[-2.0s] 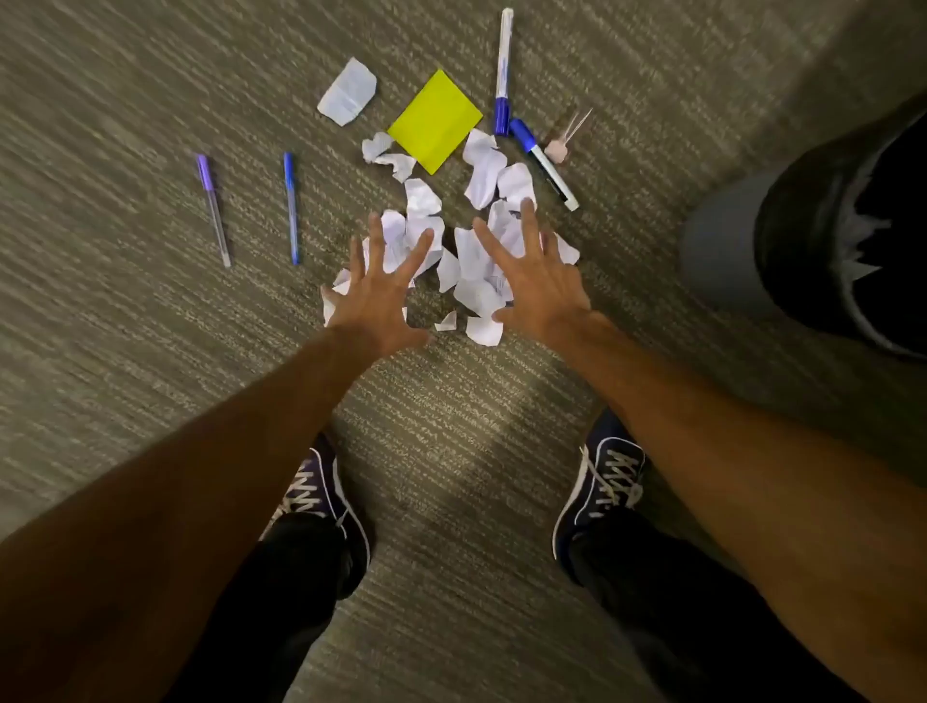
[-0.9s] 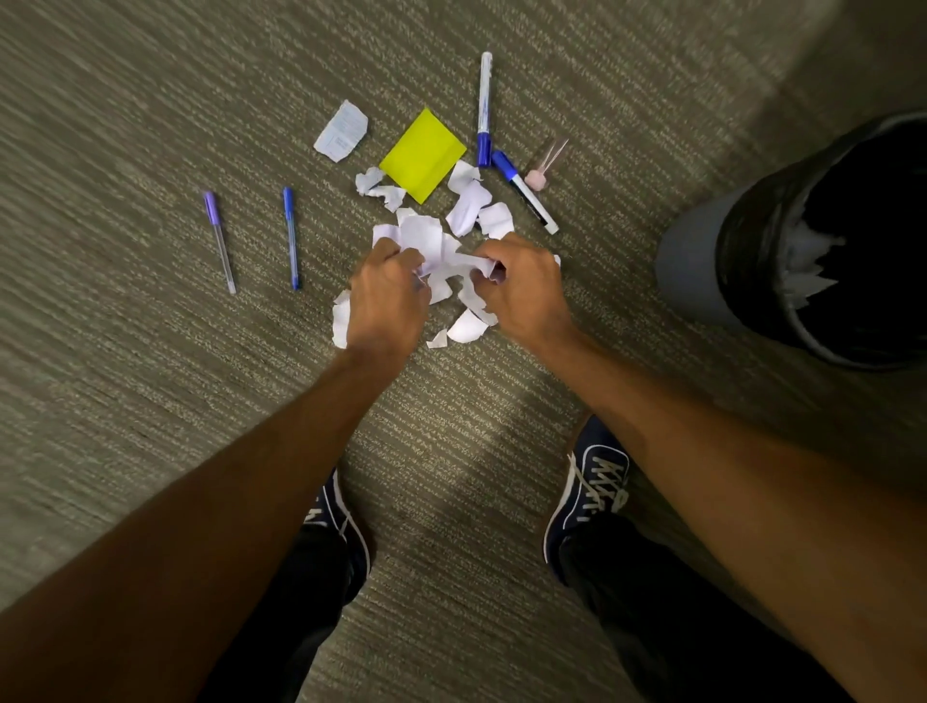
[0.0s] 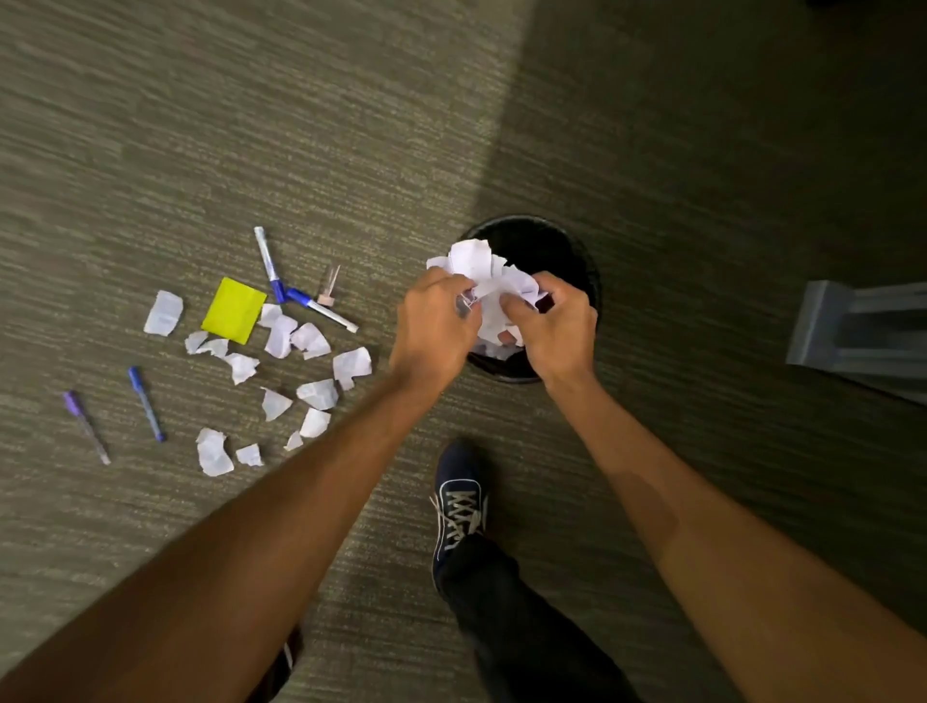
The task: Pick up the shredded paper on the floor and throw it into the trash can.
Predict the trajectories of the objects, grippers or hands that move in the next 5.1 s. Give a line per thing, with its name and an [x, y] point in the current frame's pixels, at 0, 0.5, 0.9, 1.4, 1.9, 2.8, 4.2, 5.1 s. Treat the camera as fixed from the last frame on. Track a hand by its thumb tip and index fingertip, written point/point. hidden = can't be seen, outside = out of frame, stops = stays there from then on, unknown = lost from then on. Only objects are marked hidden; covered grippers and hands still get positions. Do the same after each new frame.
large bunch of white paper scraps: [485, 283] [512, 298] [508, 297] [496, 306] [496, 306] [496, 306] [496, 306] hidden
handful of white paper scraps: [290, 406] [290, 406] [290, 406] [290, 406] [290, 406] [313, 396] [379, 335] [505, 289]
left hand: [474, 302]/[469, 286] [510, 319]/[503, 269] [523, 322]/[509, 245] [356, 422]/[313, 339] [254, 507]/[183, 438] [274, 461]/[249, 411] [313, 397]/[320, 365] [490, 330]/[511, 294]
right hand: [508, 295]/[508, 289] [517, 304]/[525, 289] [542, 309]/[539, 278] [419, 368]/[411, 329] [315, 466]/[312, 382] [289, 450]/[259, 393] [382, 374]/[370, 361] [516, 325]/[509, 297]

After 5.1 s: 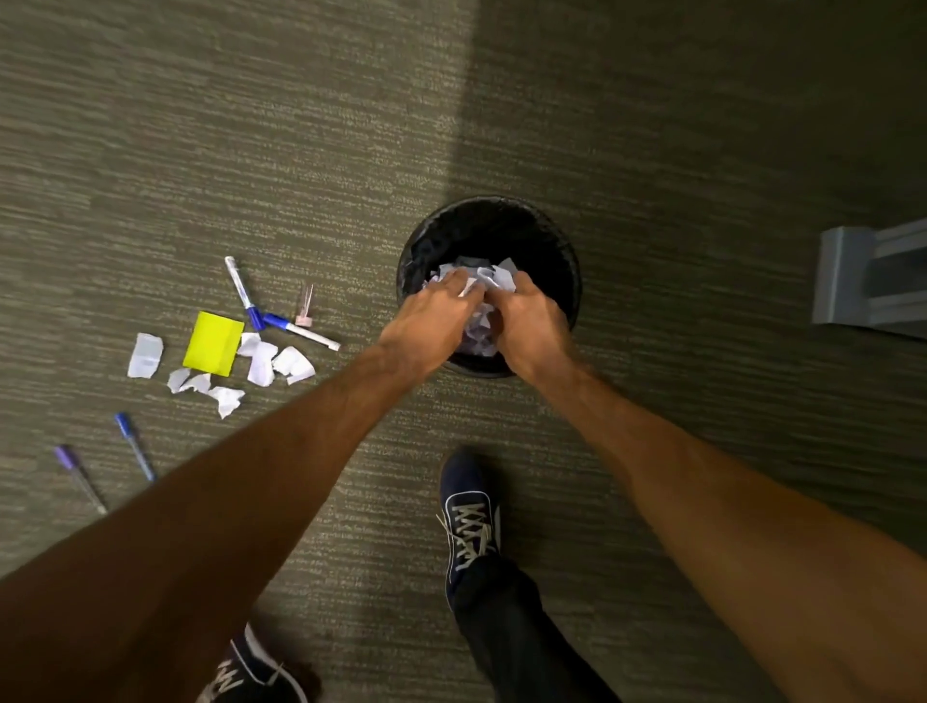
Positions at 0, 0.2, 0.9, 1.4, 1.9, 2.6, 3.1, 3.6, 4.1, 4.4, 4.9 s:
small handful of white paper scraps: [243, 375] [243, 375] [243, 375] [243, 375] [243, 375] [234, 375] [243, 382] [289, 350] [471, 297] [489, 286] [467, 295]
left hand: [462, 323]/[480, 282] [486, 312]/[488, 274] [311, 379]/[256, 310] [188, 468]/[101, 408] [241, 449]/[177, 385] [213, 405]/[210, 388] [197, 402]/[196, 396] [261, 374]/[263, 361] [441, 317]/[447, 299] [473, 305]/[482, 273] [460, 311]/[436, 255]
right hand: [488, 314]/[478, 285] [492, 322]/[489, 292] [377, 386]/[379, 293] [261, 459]/[237, 367] [296, 433]/[255, 364] [260, 370]/[247, 358] [266, 374]/[267, 374] [315, 359]/[302, 346] [501, 304]/[488, 292] [513, 298]/[505, 294] [480, 304]/[476, 276]

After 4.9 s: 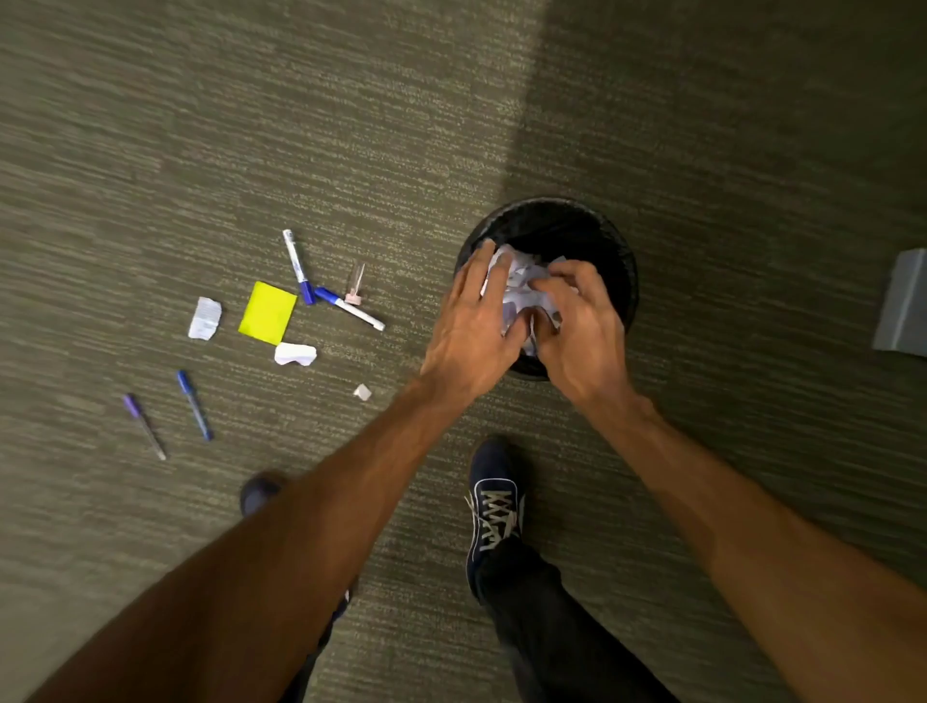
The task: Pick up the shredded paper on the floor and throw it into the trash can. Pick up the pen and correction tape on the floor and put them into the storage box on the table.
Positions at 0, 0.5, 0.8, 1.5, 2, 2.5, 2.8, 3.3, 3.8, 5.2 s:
oblong white paper scrap: [295, 354] [295, 354] [295, 354] [298, 354] [226, 338] [228, 324] [220, 327] [237, 290] [486, 278] hidden
tiny white paper scrap: [362, 391] [362, 391] [362, 391] [356, 381] [310, 356] [283, 335] [297, 338] [329, 310] [534, 302] hidden
printed white paper scrap: [204, 319] [204, 319] [204, 319] [204, 319] [204, 319] [208, 308] [217, 327] [237, 296] [484, 284] hidden
left hand: [518, 316]/[501, 257] [323, 395]/[278, 341] [301, 423]/[267, 369] [294, 374]/[295, 348] [212, 350]/[219, 338] [218, 327]/[214, 320] [207, 332]/[215, 322] [236, 297]/[229, 271] [466, 302]/[479, 276] [182, 417]/[150, 393]
right hand: [540, 311]/[538, 282] [385, 367]/[375, 345] [340, 408]/[337, 391] [367, 388]/[351, 384] [313, 345]/[308, 354] [284, 334]/[284, 342] [290, 331]/[295, 340] [319, 305]/[315, 303] [540, 314]/[531, 308] [325, 387]/[305, 362]

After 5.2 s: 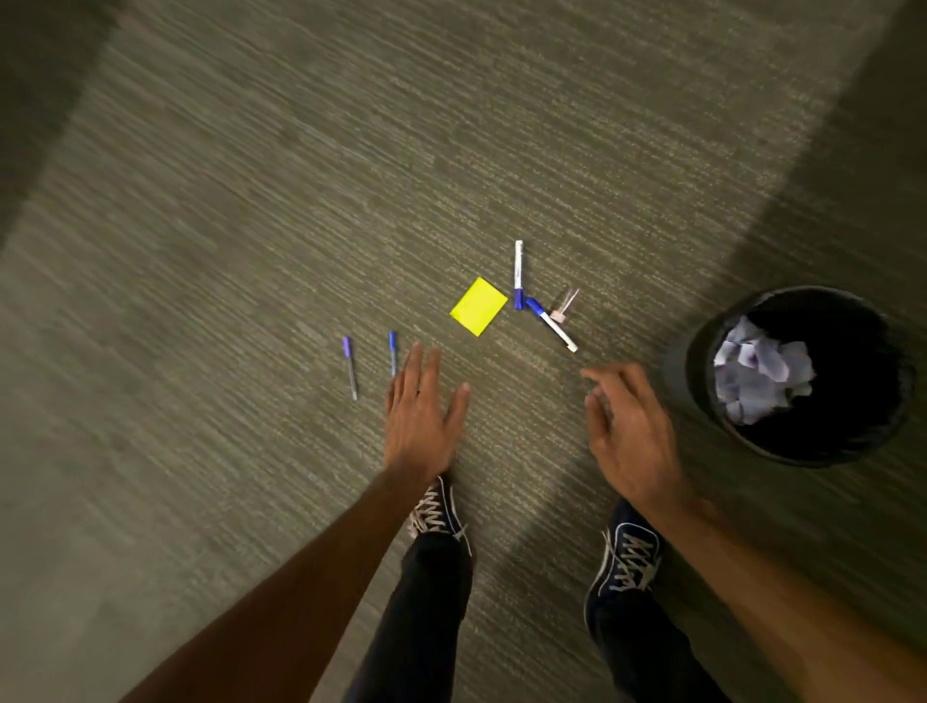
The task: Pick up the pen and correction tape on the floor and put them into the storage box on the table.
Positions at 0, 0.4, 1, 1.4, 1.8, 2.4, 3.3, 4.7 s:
purple pen: [350, 368] [350, 368] [350, 368] [389, 354] [397, 359] [445, 360] [489, 352] hidden
blue pen: [392, 358] [392, 358] [392, 358] [394, 353] [400, 356] [454, 357] [492, 344] hidden
left hand: [463, 385]/[432, 355] [388, 393]/[337, 364] [405, 369]/[351, 345] [398, 369]/[369, 344] [399, 372]/[391, 363] [448, 362]/[446, 356] [495, 354]/[497, 343] unknown
right hand: [595, 402]/[586, 375] [485, 406]/[478, 385] [474, 391]/[466, 377] [491, 386]/[484, 376] [502, 381]/[497, 375] [561, 333]/[555, 314] [561, 317]/[570, 318] unknown

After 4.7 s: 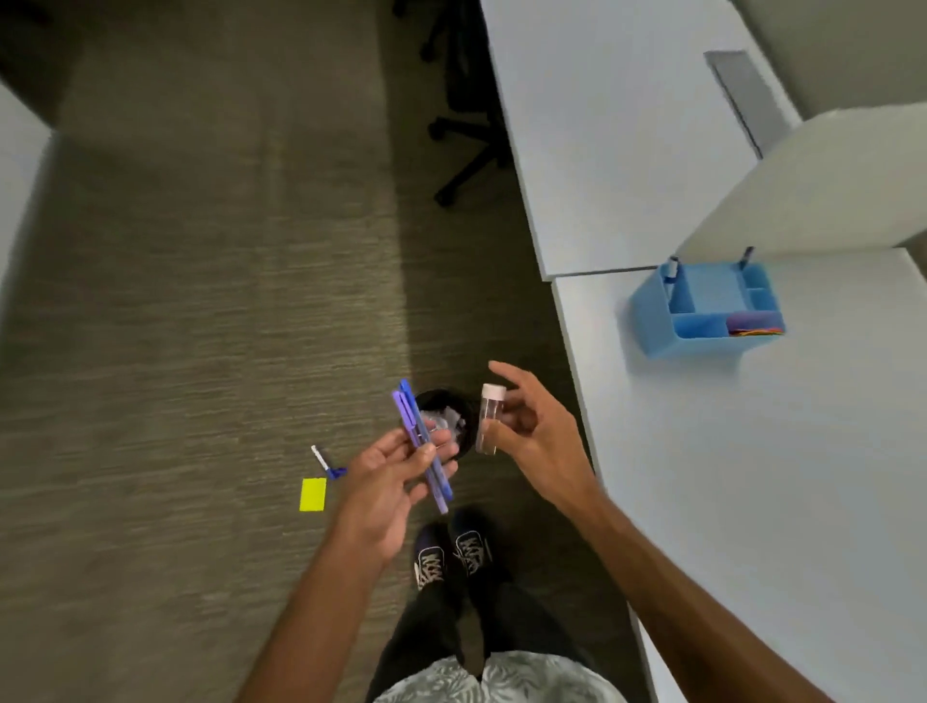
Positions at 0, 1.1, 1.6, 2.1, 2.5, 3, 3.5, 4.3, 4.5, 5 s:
purple pen: [420, 451] [713, 289] [710, 297] [719, 290] [719, 289] [724, 304] [810, 252] [770, 269] [775, 267] [768, 272]
blue pen: [427, 441] [714, 292] [713, 301] [722, 292] [723, 292] [729, 310] [807, 262] [770, 275] stops
clear tube with pink cap (correction tape): [490, 419] [802, 296] [776, 300] [756, 302] [747, 305] stops
left hand: [432, 456]/[436, 430] [728, 293]/[719, 287] [717, 301]/[718, 293] [729, 295]/[730, 287] [730, 294]/[729, 287] [724, 314]/[727, 311] [752, 281]/[725, 263] [704, 314]/[685, 266] [701, 318]/[684, 269] [686, 313]/[665, 265]
right hand: [486, 428]/[490, 368] [813, 299]/[826, 291] [770, 292]/[775, 296] [763, 288]/[767, 292] [763, 286]/[768, 282] [744, 269]/[736, 267] [843, 249]/[846, 248] [774, 265]/[779, 265] [770, 261]/[778, 261] [808, 257]/[817, 252]

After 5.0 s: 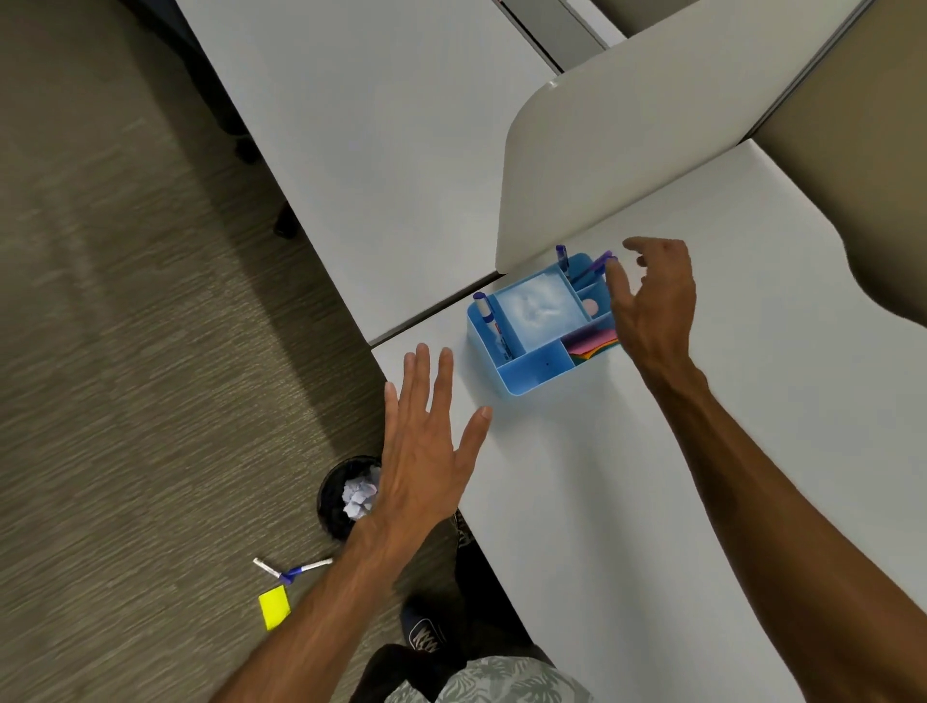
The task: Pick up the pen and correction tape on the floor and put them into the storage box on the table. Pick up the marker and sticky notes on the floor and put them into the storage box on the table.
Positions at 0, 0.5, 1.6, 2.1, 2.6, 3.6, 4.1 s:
white and black marker with blue cap: [310, 567] [310, 567] [310, 567] [310, 567] [310, 567] [305, 566] [273, 554]
left hand: [484, 408]/[443, 348] [326, 521]/[267, 470] outside outside [211, 684]/[163, 684] [279, 603]/[246, 604] [282, 605]/[251, 603]
right hand: [616, 260]/[629, 244] [411, 458]/[414, 421] outside [163, 682]/[149, 664] [249, 617]/[242, 601] [308, 578]/[293, 567] [281, 556]/[267, 570]

